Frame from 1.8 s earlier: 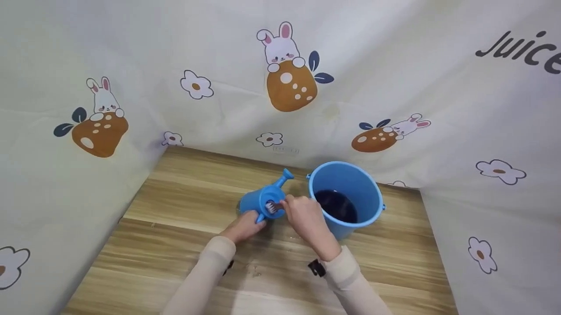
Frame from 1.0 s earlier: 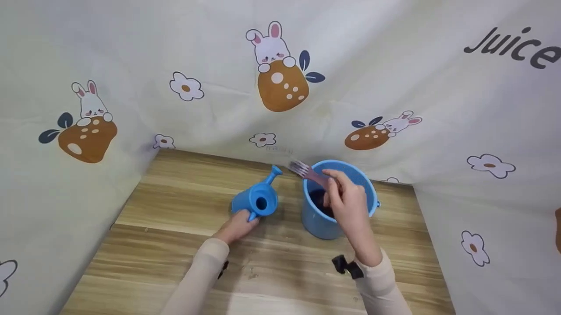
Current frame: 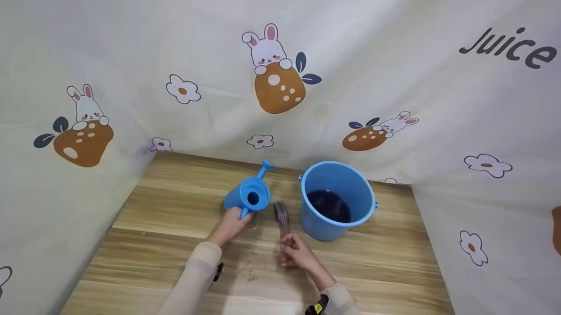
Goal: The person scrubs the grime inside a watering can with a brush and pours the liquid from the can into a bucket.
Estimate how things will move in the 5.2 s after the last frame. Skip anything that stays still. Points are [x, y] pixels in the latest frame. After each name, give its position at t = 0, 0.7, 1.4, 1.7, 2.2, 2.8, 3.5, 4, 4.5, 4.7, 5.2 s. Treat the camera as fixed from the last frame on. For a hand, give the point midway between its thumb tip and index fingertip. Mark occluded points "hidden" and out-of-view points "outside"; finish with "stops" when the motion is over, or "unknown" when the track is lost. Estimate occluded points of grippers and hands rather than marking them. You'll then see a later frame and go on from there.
blue watering can: [248, 196] [255, 188] [261, 182] [266, 180] [277, 175] [298, 155] [325, 145] [334, 143] [337, 143] [339, 142] [343, 139]
left hand: [243, 220] [248, 214] [256, 209] [262, 208] [271, 203] [296, 189] [325, 181] [330, 176] [330, 175] [332, 174] [333, 172]
right hand: [278, 246] [292, 239] [356, 193] [366, 194] [364, 200] stops

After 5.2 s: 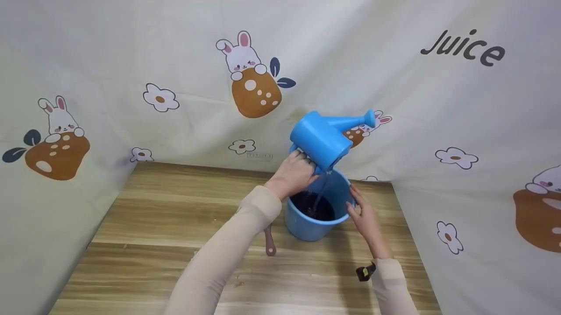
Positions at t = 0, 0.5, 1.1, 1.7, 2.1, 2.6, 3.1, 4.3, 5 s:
blue watering can: [321, 140] [322, 139] [323, 140] [322, 144] [321, 146] [315, 144] [314, 144] [270, 164] [232, 189]
left hand: [313, 172] [314, 171] [314, 171] [311, 178] [310, 181] [309, 175] [303, 163] [255, 178] [218, 204]

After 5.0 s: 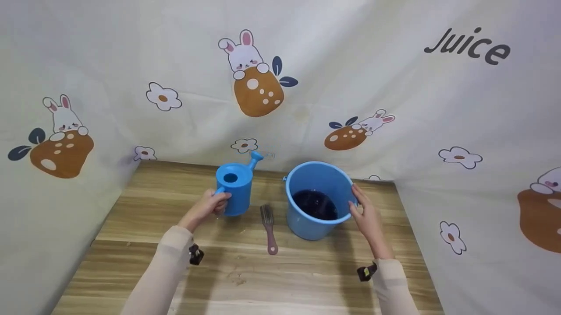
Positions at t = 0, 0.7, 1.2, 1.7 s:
blue watering can: [234, 188] [228, 212] [222, 209] [222, 209]
left hand: [220, 203] [213, 231] [217, 233] [213, 230]

